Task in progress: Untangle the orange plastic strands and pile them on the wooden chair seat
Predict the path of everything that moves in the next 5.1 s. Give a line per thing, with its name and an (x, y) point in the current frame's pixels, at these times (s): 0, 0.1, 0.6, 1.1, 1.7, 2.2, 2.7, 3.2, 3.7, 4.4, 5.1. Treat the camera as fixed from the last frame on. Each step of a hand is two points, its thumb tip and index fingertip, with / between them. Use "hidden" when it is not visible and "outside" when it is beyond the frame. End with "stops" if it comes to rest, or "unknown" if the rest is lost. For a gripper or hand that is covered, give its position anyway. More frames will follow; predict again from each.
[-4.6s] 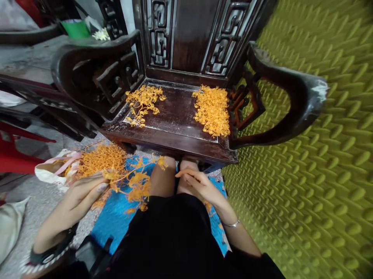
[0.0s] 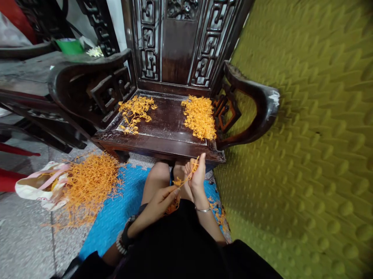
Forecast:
orange branched plastic strand: (178, 190) (181, 189) (195, 200) (170, 193) (162, 190) (167, 196) (121, 195) (134, 186) (141, 178) (118, 204) (167, 196)
left hand: (179, 189)/(177, 202) (182, 191)/(178, 205) (191, 213)/(184, 228) (160, 193)/(158, 212) (156, 180)/(157, 196) (160, 185)/(149, 202) (101, 177)/(100, 193) (113, 163)/(114, 178) (122, 155)/(131, 162) (41, 160)/(64, 188) (166, 203)/(175, 174)
right hand: (204, 154)/(194, 170) (217, 153)/(204, 170) (276, 179)/(241, 198) (232, 139)/(232, 160) (189, 126)/(186, 122) (173, 166)/(177, 178) (252, 142)/(245, 157) (208, 127)/(209, 122) (144, 194)/(143, 177) (144, 227)/(153, 229) (161, 197)/(161, 197)

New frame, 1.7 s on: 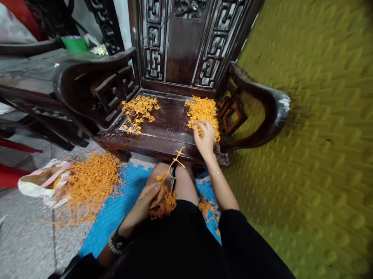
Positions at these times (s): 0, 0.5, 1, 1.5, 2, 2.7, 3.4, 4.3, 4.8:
orange branched plastic strand: (165, 194) (171, 200) (123, 198) (138, 190) (145, 181) (122, 209) (171, 201) (179, 240) (179, 249)
left hand: (160, 183)/(160, 200) (163, 189)/(151, 205) (104, 179)/(103, 195) (117, 165)/(118, 181) (125, 157)/(135, 165) (46, 164)/(69, 193) (170, 208)/(179, 179) (135, 249)/(144, 239) (131, 262)/(133, 254)
right hand: (194, 129)/(190, 125) (177, 170)/(181, 182) (261, 149)/(253, 164) (212, 129)/(214, 124) (147, 198)/(146, 179) (147, 232)/(155, 234) (164, 202)/(164, 202) (220, 235)/(206, 226) (221, 233)/(208, 222)

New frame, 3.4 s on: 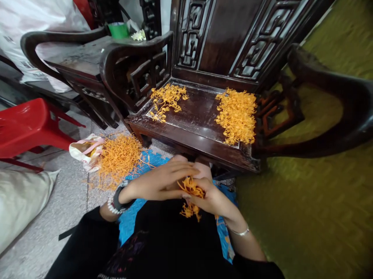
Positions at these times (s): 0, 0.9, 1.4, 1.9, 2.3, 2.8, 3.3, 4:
orange branched plastic strand: (190, 194) (197, 234) (194, 242) (198, 235) (188, 206) (182, 228) (187, 166) (192, 160)
left hand: (189, 200)/(203, 173) (152, 227)/(160, 221) (146, 236)/(149, 230) (145, 223)/(150, 225) (163, 197)/(154, 200) unknown
right hand: (183, 192)/(182, 192) (251, 247)/(231, 231) (247, 244)/(231, 227) (239, 236)/(224, 216) (208, 218)/(216, 209) (260, 224)/(252, 236) (250, 128)/(248, 135) (239, 126)/(228, 114)

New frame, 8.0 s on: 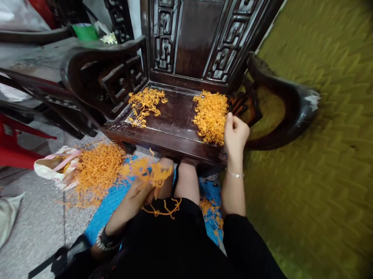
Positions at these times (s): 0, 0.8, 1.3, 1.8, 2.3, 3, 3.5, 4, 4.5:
orange branched plastic strand: (150, 175) (171, 182) (197, 216) (200, 224) (153, 195) (152, 169) (161, 165) (173, 168) (163, 165)
right hand: (230, 116)/(230, 131) (185, 154)/(185, 164) (271, 175)/(237, 203) (321, 177)/(265, 216) (212, 112)/(211, 134) (210, 118)/(211, 114) (162, 151)/(160, 144) (224, 132)/(214, 142) (170, 169)/(170, 151)

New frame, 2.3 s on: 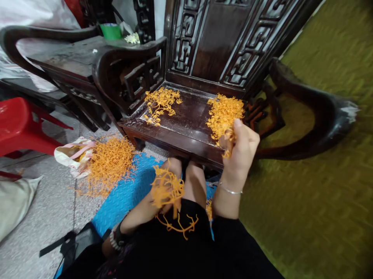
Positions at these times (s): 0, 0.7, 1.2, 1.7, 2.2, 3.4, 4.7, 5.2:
orange branched plastic strand: (169, 192) (168, 167) (177, 164) (191, 169) (180, 164) (157, 175) (175, 175) (175, 177)
left hand: (173, 189)/(172, 205) (171, 165)/(173, 178) (177, 170)/(183, 173) (180, 172)/(176, 186) (177, 164)/(170, 178) (152, 171)/(145, 187) (173, 173)/(176, 170) (162, 166)/(167, 162)
right hand: (239, 115)/(234, 138) (228, 122)/(229, 118) (180, 151)/(178, 143) (251, 137)/(237, 146) (186, 169)/(189, 151) unknown

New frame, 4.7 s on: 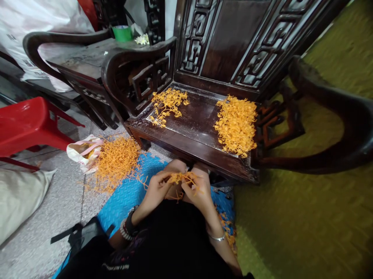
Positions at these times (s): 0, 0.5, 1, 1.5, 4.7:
orange branched plastic strand: (178, 181) (177, 182) (117, 150) (171, 180) hidden
left hand: (175, 178)/(179, 175) (165, 170)/(171, 166) (124, 153)/(131, 157) (172, 173)/(171, 179) (209, 230)/(215, 188)
right hand: (184, 181)/(181, 183) (183, 185)/(186, 195) (256, 214)/(249, 226) (220, 177)/(217, 189) (240, 195)/(225, 190)

